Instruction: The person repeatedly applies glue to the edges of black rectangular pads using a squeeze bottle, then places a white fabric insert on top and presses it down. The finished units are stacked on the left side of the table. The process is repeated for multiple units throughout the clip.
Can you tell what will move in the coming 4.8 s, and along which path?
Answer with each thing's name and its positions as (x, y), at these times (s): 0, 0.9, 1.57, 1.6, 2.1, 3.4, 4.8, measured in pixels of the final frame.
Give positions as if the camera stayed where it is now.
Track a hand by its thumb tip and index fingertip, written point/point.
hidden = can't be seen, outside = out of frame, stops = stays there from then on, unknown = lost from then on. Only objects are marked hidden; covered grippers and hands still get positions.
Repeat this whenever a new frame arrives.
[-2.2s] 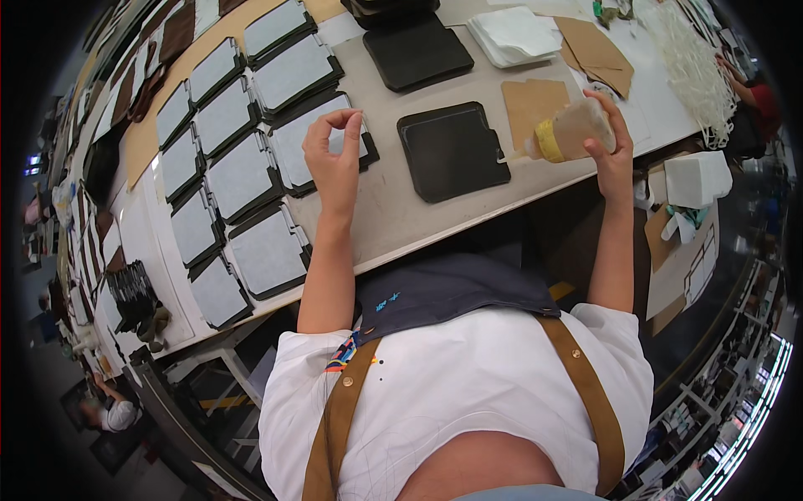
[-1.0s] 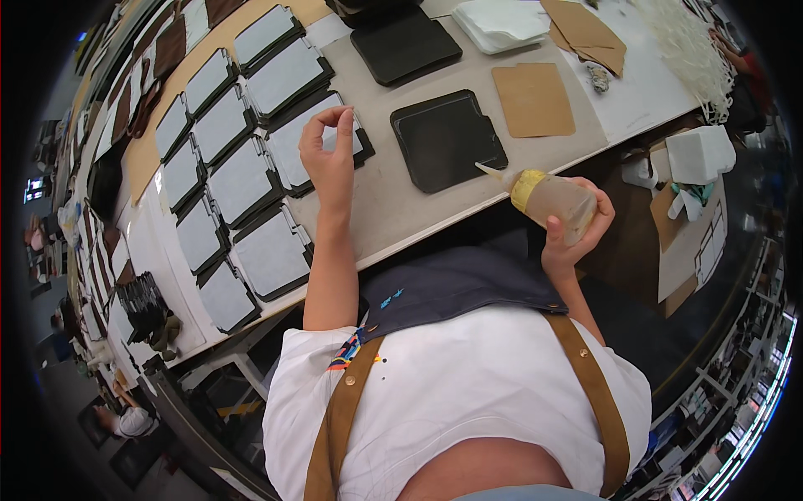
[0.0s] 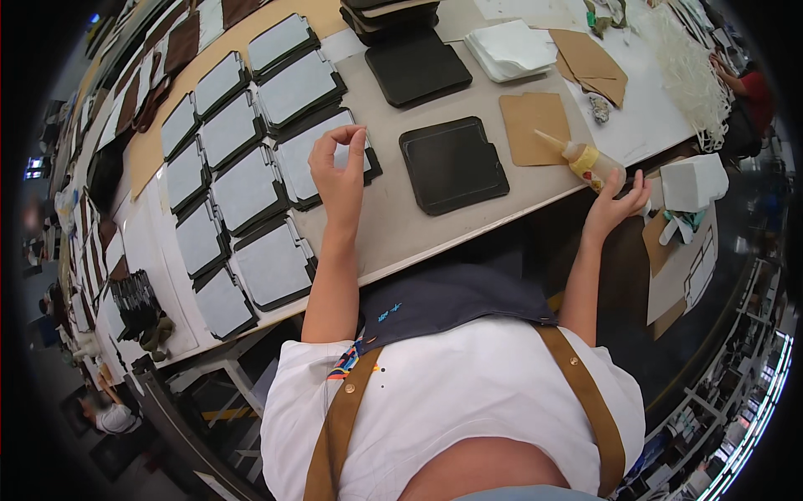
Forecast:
white fabric insert: (512, 48) (513, 49) (418, 136) (408, 137) (457, 171) (453, 160) (452, 162)
left hand: (364, 132)/(362, 133) (371, 132)/(367, 133) (399, 140)/(421, 128) (387, 142)/(411, 127) (427, 162)/(418, 156) (430, 178)/(422, 157) (430, 179)/(419, 157)
right hand: (619, 169)/(634, 165) (554, 30)/(551, 35) (446, 199)/(437, 177) (448, 200)/(441, 171) (490, 153)/(490, 155) (485, 139)/(491, 139) (487, 148)/(483, 132)

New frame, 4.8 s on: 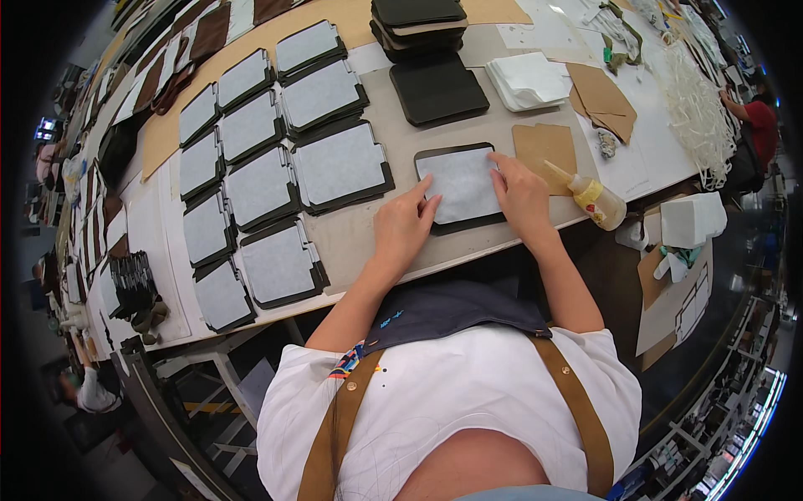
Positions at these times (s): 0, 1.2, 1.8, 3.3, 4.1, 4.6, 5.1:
glue squeeze bottle: (597, 202) (597, 202) (597, 202) (597, 202) (577, 195) (602, 199) (589, 184)
black rectangular pad: (462, 188) (462, 188) (462, 188) (448, 209) (228, 295) stops
white fabric insert: (460, 185) (458, 186) (459, 182) (449, 204) (225, 294) stops
left hand: (438, 200)/(430, 177) (447, 203)/(443, 163) (450, 254)/(454, 204) (419, 208)/(429, 213) (199, 301)/(197, 299) (306, 181)/(305, 166) (406, 158)/(398, 156)
right hand: (495, 174)/(492, 158) (476, 187)/(474, 150) (468, 256)/(471, 203) (462, 244)/(463, 240) (575, 180)/(581, 165) (613, 206)/(613, 202) (603, 194)/(616, 178)

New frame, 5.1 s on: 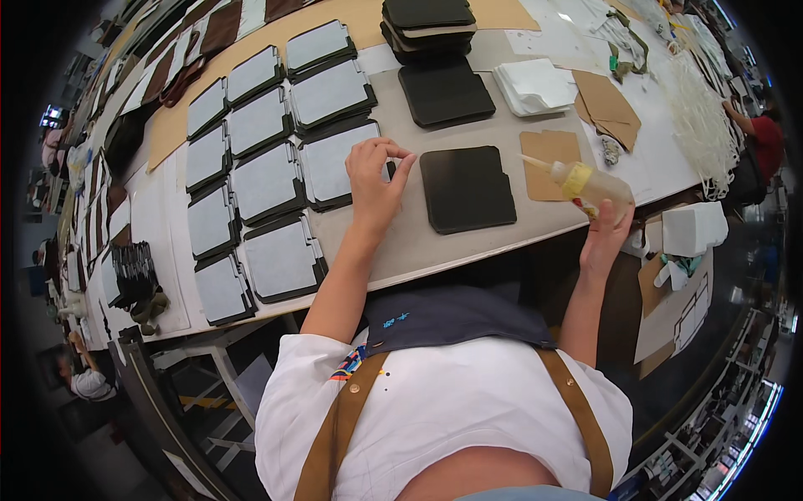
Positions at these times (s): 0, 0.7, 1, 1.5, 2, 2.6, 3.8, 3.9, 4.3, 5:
glue squeeze bottle: (592, 189) (560, 185) (557, 187) (521, 187) (493, 173) (499, 144) (573, 142) (571, 142) (566, 143) (576, 160)
right hand: (605, 199)/(619, 184) (558, 192)/(590, 178) (552, 194)/(585, 179) (511, 196)/(549, 171) (488, 186)/(523, 146) (504, 153)/(518, 106) (594, 141)/(595, 119) (586, 140)/(595, 117) (576, 141)/(587, 114) (583, 162)/(597, 129)

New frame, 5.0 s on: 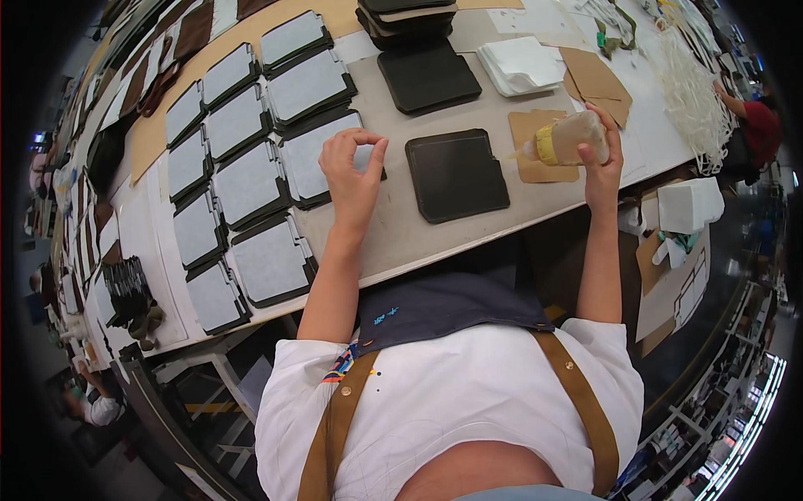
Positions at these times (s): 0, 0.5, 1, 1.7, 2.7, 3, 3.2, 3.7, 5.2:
glue squeeze bottle: (568, 140) (574, 156) (568, 161) (573, 237) (504, 247) (554, 206) (593, 188) stops
white fabric insert: (522, 64) (522, 64) (522, 64) (522, 64) (522, 64) (522, 64) (522, 64) (521, 62) (397, 153)
left hand: (385, 145)/(376, 143) (386, 145)/(376, 144) (382, 143)/(374, 143) (379, 141)/(371, 141) (385, 143)/(375, 143) (383, 142)/(373, 142) (382, 142)/(374, 143) (386, 143)/(378, 144) (379, 157)/(396, 143)
right hand: (577, 142)/(589, 108) (582, 159)/(593, 123) (578, 165)/(587, 127) (585, 249)/(606, 228) (495, 279)/(545, 234) (589, 233)/(583, 199) (618, 201)/(617, 191) (521, 76)/(527, 73) (435, 220)/(432, 193)

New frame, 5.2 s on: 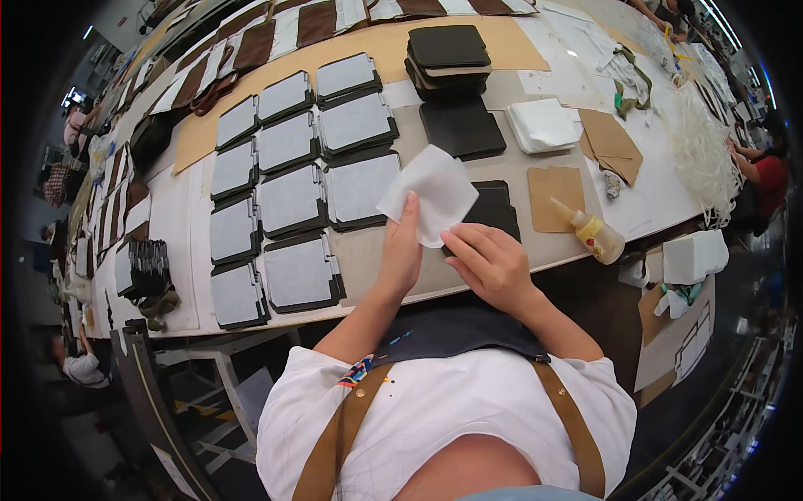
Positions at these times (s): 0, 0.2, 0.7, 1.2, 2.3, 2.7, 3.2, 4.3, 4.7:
white fabric insert: (430, 192) (455, 220) (478, 237) (479, 215) stops
left hand: (415, 194)/(429, 184) (437, 217)/(446, 210) (447, 211)/(457, 202) (451, 224)/(453, 202) (454, 227)/(450, 208) (454, 228)/(449, 208) (442, 230)/(438, 202) (442, 273)/(447, 241) (432, 260)/(439, 241)
right hand: (456, 254)/(456, 229) (483, 234)/(489, 210) (507, 229)/(504, 227) (508, 206)/(513, 207) (509, 207)/(515, 198) (507, 211)/(509, 200) (511, 211)/(519, 191) (483, 280)/(485, 255) (472, 255)/(474, 247)

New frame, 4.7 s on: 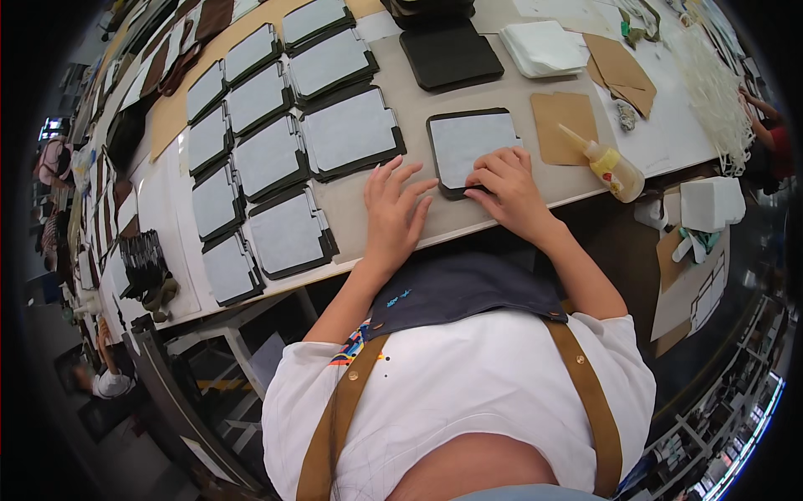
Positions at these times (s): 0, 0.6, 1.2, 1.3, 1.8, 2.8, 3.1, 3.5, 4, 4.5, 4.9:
glue squeeze bottle: (615, 172) (615, 172) (615, 172) (615, 172) (615, 172) (615, 172) (615, 172) (606, 166) (608, 165) (626, 153) (592, 145)
black rectangular pad: (476, 153) (476, 153) (478, 154) (477, 151) (348, 68) (311, 5) (314, 15) stops
white fabric insert: (474, 148) (471, 153) (477, 156) (477, 151) (348, 67) (310, 1) (311, 14) stops
left hand: (429, 202)/(435, 181) (445, 207)/(445, 195) (452, 149)/(446, 143) (452, 144)/(445, 139) (341, 60)/(338, 54) (283, 11)/(285, 14) (286, 20)/(275, 17) (344, 82)/(348, 65) (397, 192)/(405, 183) (400, 204)/(411, 194) (403, 214)/(419, 206)
right hand: (474, 194)/(475, 184) (456, 126)/(450, 115) (468, 116)/(469, 109) (490, 111)/(491, 101) (542, 151)/(543, 140) (541, 161)/(543, 148) (540, 162)/(542, 149) (607, 167)/(620, 154) (616, 177)/(628, 161) (653, 165)/(644, 143) (604, 150)/(621, 137)

